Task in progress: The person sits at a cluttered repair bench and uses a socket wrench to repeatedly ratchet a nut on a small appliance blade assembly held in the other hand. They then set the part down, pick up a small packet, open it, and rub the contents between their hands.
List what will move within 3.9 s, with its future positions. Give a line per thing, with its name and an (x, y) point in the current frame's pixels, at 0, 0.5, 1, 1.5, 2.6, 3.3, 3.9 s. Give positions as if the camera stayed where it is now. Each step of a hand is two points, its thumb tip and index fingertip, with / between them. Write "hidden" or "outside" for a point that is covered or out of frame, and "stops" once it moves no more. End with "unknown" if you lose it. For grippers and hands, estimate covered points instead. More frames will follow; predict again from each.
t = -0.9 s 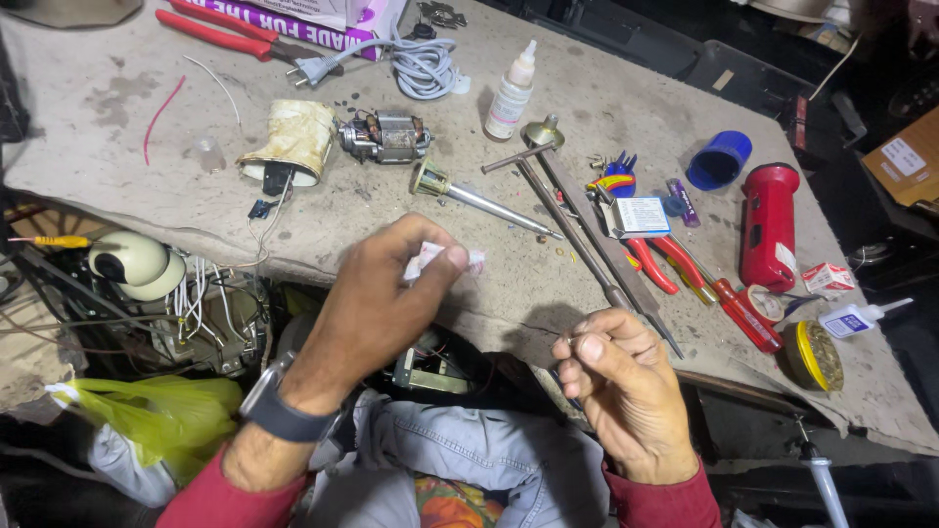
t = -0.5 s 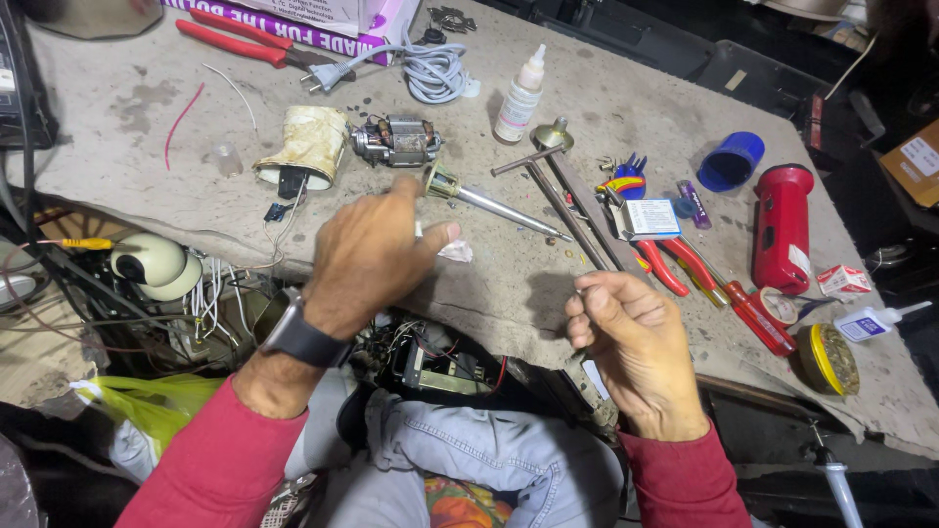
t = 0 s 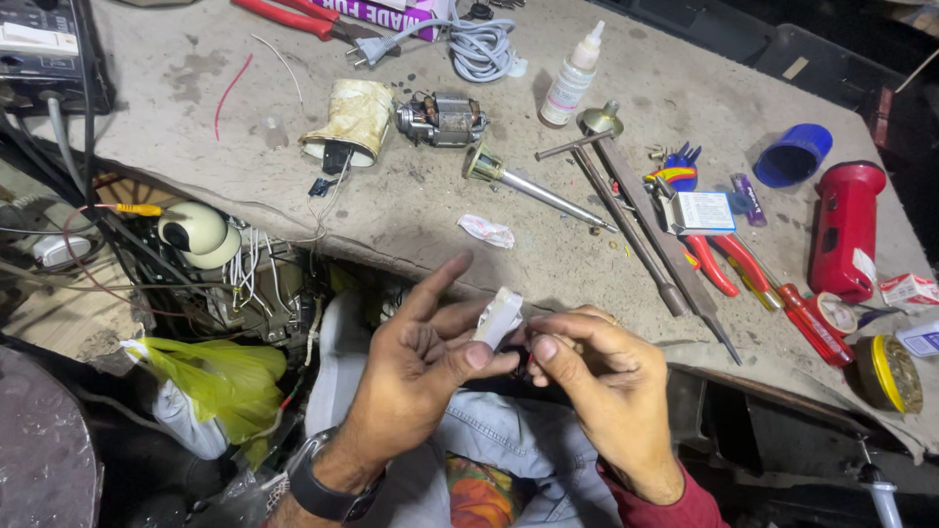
small white paper packet: (499, 317) (500, 358) (507, 359) (493, 362) (527, 383) (534, 384) (540, 385)
left hand: (482, 348)/(461, 260) (496, 379)/(478, 318) (500, 376)/(483, 337) (469, 358)/(458, 325) (507, 396)/(465, 382) (500, 414)/(471, 414) (518, 413)/(505, 394)
right hand: (546, 347)/(541, 326) (525, 367)/(524, 353) (522, 376)/(533, 344) (530, 387)/(536, 376) (536, 402)/(535, 381) (525, 398)/(527, 384) (528, 400)/(528, 387)

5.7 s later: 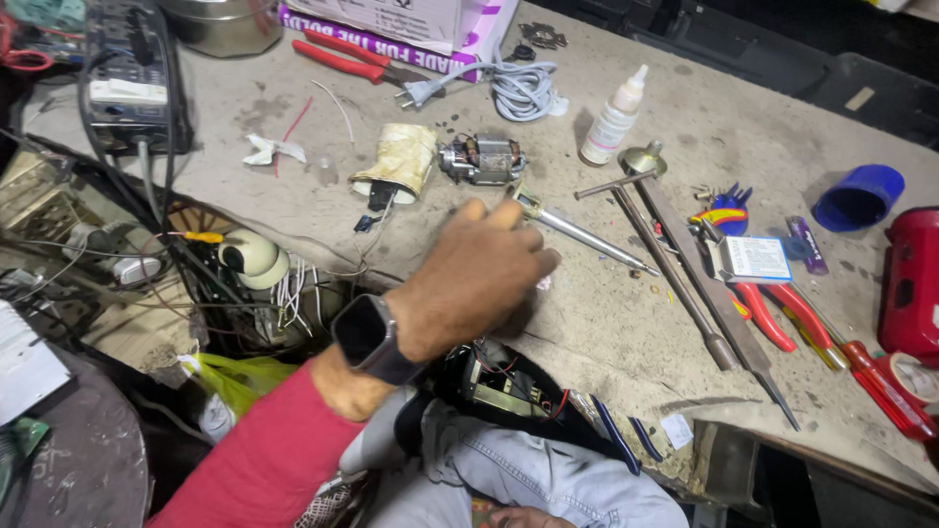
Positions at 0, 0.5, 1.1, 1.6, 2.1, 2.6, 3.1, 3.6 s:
small dark gray pellet: hidden hidden hidden hidden (542, 446) (517, 459) (475, 480) (458, 459)
left hand: (509, 268)/(521, 260) (298, 85)/(304, 70) (483, 393)/(477, 373) (500, 459)/(512, 435) (509, 450)/(516, 445) (457, 413)/(488, 404) (418, 384)/(500, 379) (396, 393)/(499, 366)
right hand: (508, 491)/(514, 488) (507, 483)/(507, 484) (572, 463)/(554, 474) (557, 463)/(509, 463) (544, 463)/(504, 459) (529, 463)/(512, 464) (480, 489)/(481, 470) (499, 464)/(514, 423)

